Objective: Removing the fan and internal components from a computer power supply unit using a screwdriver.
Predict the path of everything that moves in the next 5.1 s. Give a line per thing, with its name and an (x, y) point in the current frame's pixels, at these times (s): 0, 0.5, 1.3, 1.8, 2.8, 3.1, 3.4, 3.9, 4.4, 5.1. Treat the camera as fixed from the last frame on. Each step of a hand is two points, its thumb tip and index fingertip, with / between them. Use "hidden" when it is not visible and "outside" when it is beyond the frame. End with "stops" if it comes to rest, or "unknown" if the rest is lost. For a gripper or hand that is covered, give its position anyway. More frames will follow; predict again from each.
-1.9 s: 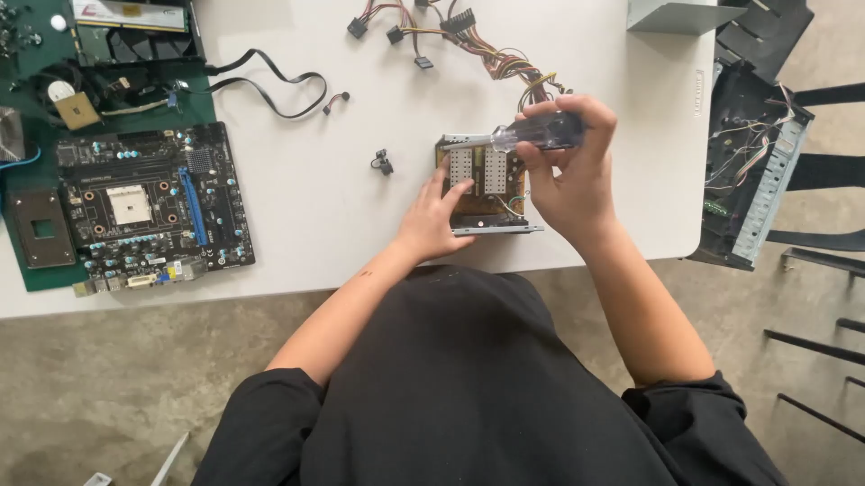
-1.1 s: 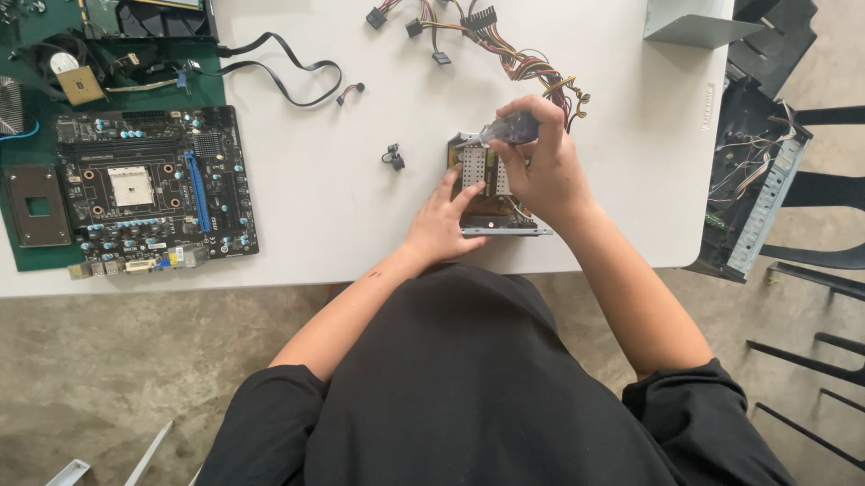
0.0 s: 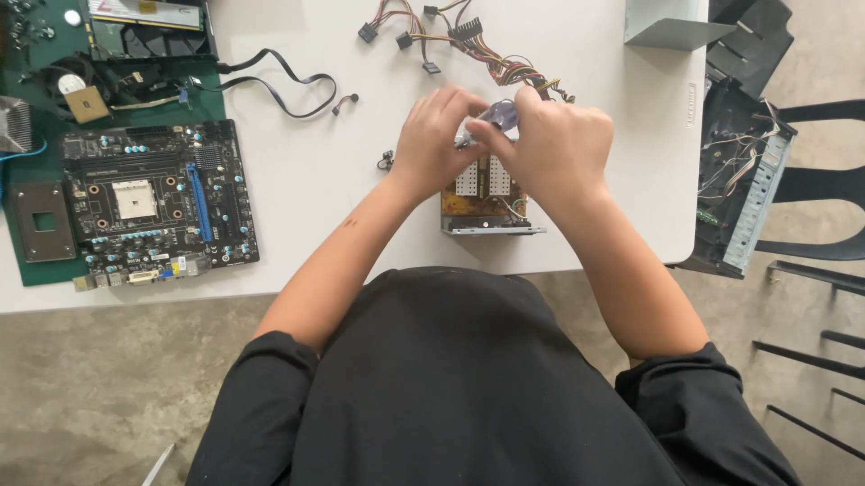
clear-handled screwdriver: (492, 119) (504, 121) (494, 125) (500, 123) (485, 122) (491, 126) (486, 128) (481, 123) (492, 132) (544, 248)
open power supply unit with cables: (487, 185) (487, 185) (487, 185) (487, 185) (487, 185) (487, 185) (487, 185) (475, 197) (458, 204) (451, 196)
left hand: (494, 141)/(483, 112) (506, 140)/(507, 109) (480, 139)/(508, 99) (509, 161)/(510, 109) (499, 141)/(501, 98) (497, 143)/(502, 134) (484, 139)/(492, 115) (476, 199)/(465, 147) (466, 204)/(435, 137) (434, 212)/(432, 164)
right hand: (470, 125)/(534, 129) (487, 113)/(550, 122) (486, 123)/(527, 120) (496, 114)/(533, 121) (487, 118)/(526, 113) (490, 102)/(530, 127) (496, 146)/(486, 112) (468, 137)/(507, 117) (472, 144)/(503, 122) (525, 252)/(521, 232)

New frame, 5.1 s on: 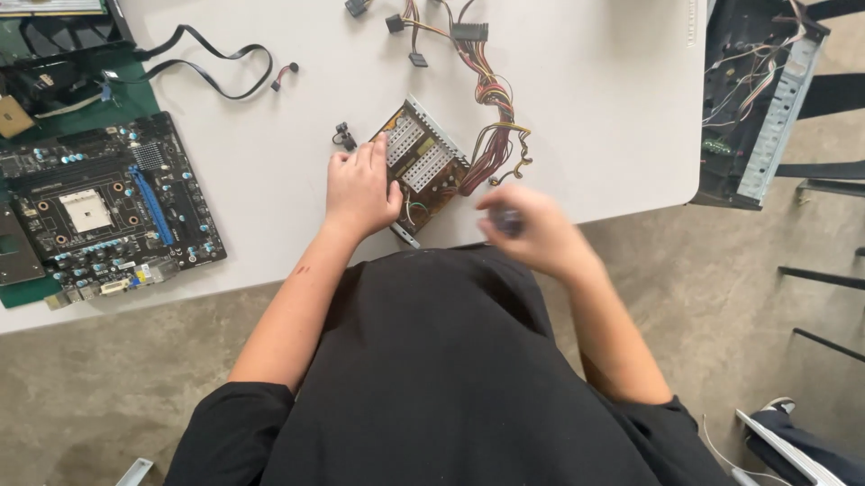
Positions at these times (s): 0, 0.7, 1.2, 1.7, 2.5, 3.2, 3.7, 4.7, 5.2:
clear-handled screwdriver: (506, 220) (448, 215) (446, 208) (446, 208) (449, 208) (451, 209) (450, 207) (447, 203) (443, 203)
open power supply unit with cables: (409, 167) (412, 167) (409, 161) (404, 159) (399, 151) (398, 150) (398, 151) (395, 150) (403, 162)
left hand: (395, 186)/(384, 133) (397, 187)/(386, 133) (392, 185)/(384, 128) (415, 189)/(417, 168) (429, 196)/(421, 192) (430, 210)/(422, 192) (432, 218)/(422, 190) (430, 206)/(421, 190) (416, 206)/(417, 180)
right hand: (485, 227)/(478, 205) (424, 221)/(443, 212) (424, 213)/(437, 212) (426, 217)/(439, 211) (432, 216)/(441, 212) (429, 214)/(441, 216) (427, 214)/(443, 215) (422, 214)/(442, 211) (416, 208)/(425, 197)

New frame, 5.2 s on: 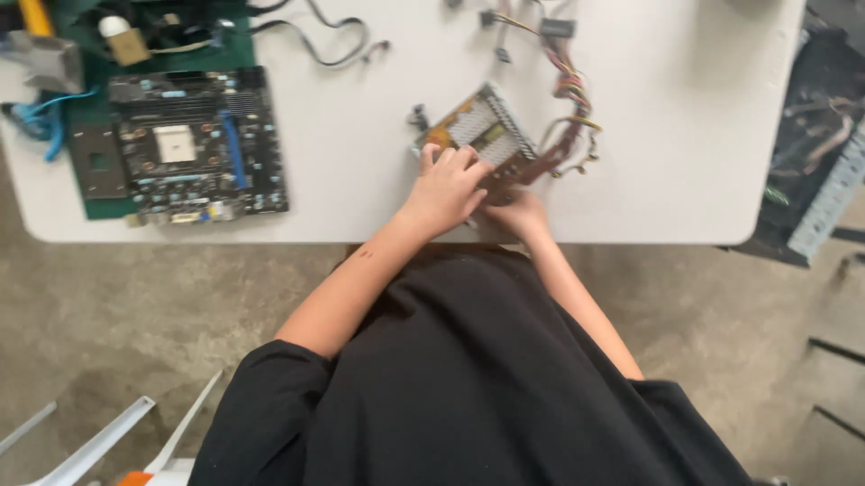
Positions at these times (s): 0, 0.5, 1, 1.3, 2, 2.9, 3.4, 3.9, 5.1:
clear-handled screwdriver: (503, 198) (511, 210) (508, 214) (507, 215) (505, 217) (640, 292) (744, 368) (720, 363) (658, 290)
small screw: hidden hidden hidden hidden hidden hidden (522, 231) (507, 232) (547, 227)
left hand: (481, 195)/(488, 170) (163, 118)/(151, 103) outside outside outside (416, 161)/(429, 161) (515, 231)/(531, 227) (504, 233)/(519, 233) (475, 238)/(478, 201)
right hand: (478, 198)/(485, 190) (476, 212)/(495, 206) (490, 219)/(498, 217) (492, 221)/(502, 215) (485, 219)/(499, 213) (687, 291)/(744, 290) outside outside (698, 308)/(730, 312)

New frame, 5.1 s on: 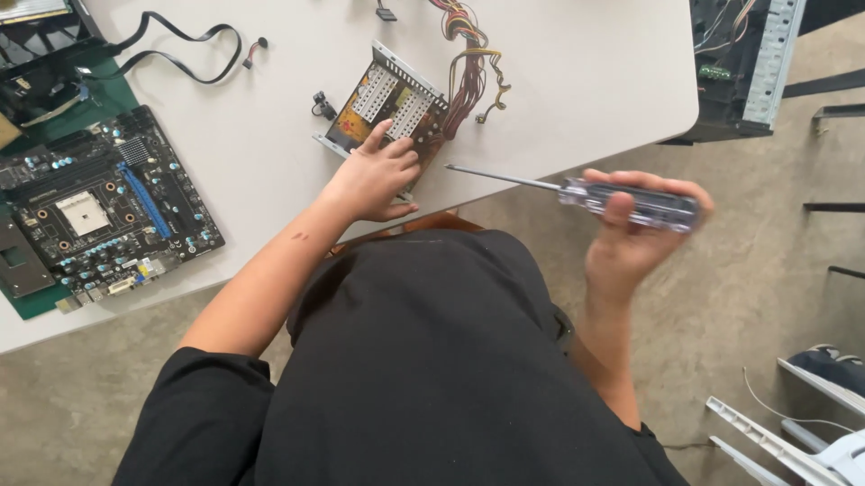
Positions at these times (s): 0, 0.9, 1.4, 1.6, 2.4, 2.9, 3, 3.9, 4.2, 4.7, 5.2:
clear-handled screwdriver: (581, 193) (486, 186) (461, 173) (442, 171) (431, 171) (437, 172) (436, 172) (433, 185) (437, 177) (431, 176) (410, 185)
left hand: (416, 209)/(406, 171) (405, 206)/(408, 176) (429, 215)/(432, 154) (436, 187)/(436, 153) (432, 202)/(456, 145) (440, 205)/(470, 149) (458, 208)/(462, 155) (431, 179)/(447, 162) (451, 190)/(449, 162) (449, 211)/(453, 158) (409, 219)/(411, 142)
right hand: (623, 197)/(659, 191) (476, 185)/(517, 172) (421, 174)/(477, 162) (400, 181)/(453, 122) (438, 182)/(449, 153) (433, 185)/(445, 154) (415, 172)/(459, 166) (452, 208)/(435, 182) (411, 174)/(458, 178) (410, 181)/(450, 172) (410, 197)/(427, 168)

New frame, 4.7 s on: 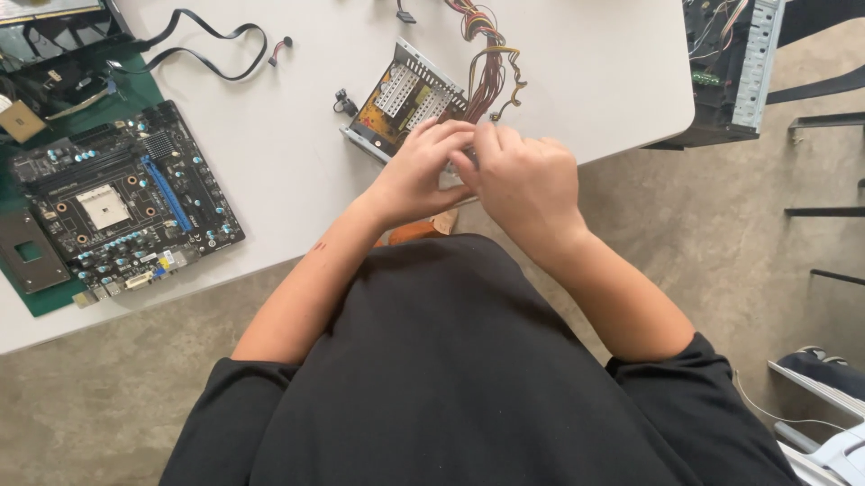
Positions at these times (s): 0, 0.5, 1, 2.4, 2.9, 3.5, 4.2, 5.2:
clear-handled screwdriver: (468, 157) (454, 160) (427, 173) (453, 164) (348, 195) (328, 206) (310, 201) (327, 201)
left hand: (480, 194)/(486, 142) (436, 206)/(440, 131) (406, 189)/(412, 149) outside outside outside outside outside
right hand: (452, 158)/(490, 149) (454, 172)/(472, 143) (421, 213)/(414, 206) (467, 178)/(510, 152) (341, 197)/(351, 176) (309, 219)/(327, 167) (301, 208)/(325, 151) (312, 200)/(334, 157)

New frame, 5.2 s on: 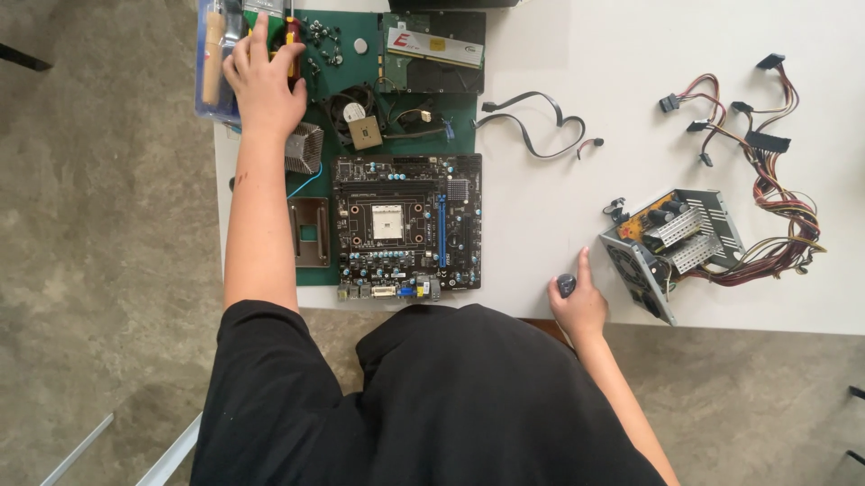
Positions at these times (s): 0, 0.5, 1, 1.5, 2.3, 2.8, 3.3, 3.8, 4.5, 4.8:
clear-handled screwdriver: (566, 285) (565, 287) (703, 346) outside outside outside outside (861, 319) outside outside
open power supply unit with cables: (673, 250) (673, 250) (673, 250) (673, 250) (673, 250) (696, 256) (709, 262) (795, 304) stops
small screw: hidden hidden hidden (697, 327) (861, 358) outside hidden hidden hidden hidden
left hand: (298, 81)/(302, 53) (304, 58)/(301, 59) (444, 237)/(440, 234) (682, 305)/(684, 300) (861, 361)/(856, 351) (696, 294)/(701, 289) (688, 296)/(688, 292) (815, 309)/(848, 295) (852, 327)/outside outside
right hand: (555, 280)/(586, 248) (555, 283)/(585, 251) (725, 357)/(707, 323) outside outside outside outside (861, 341)/outside outside outside

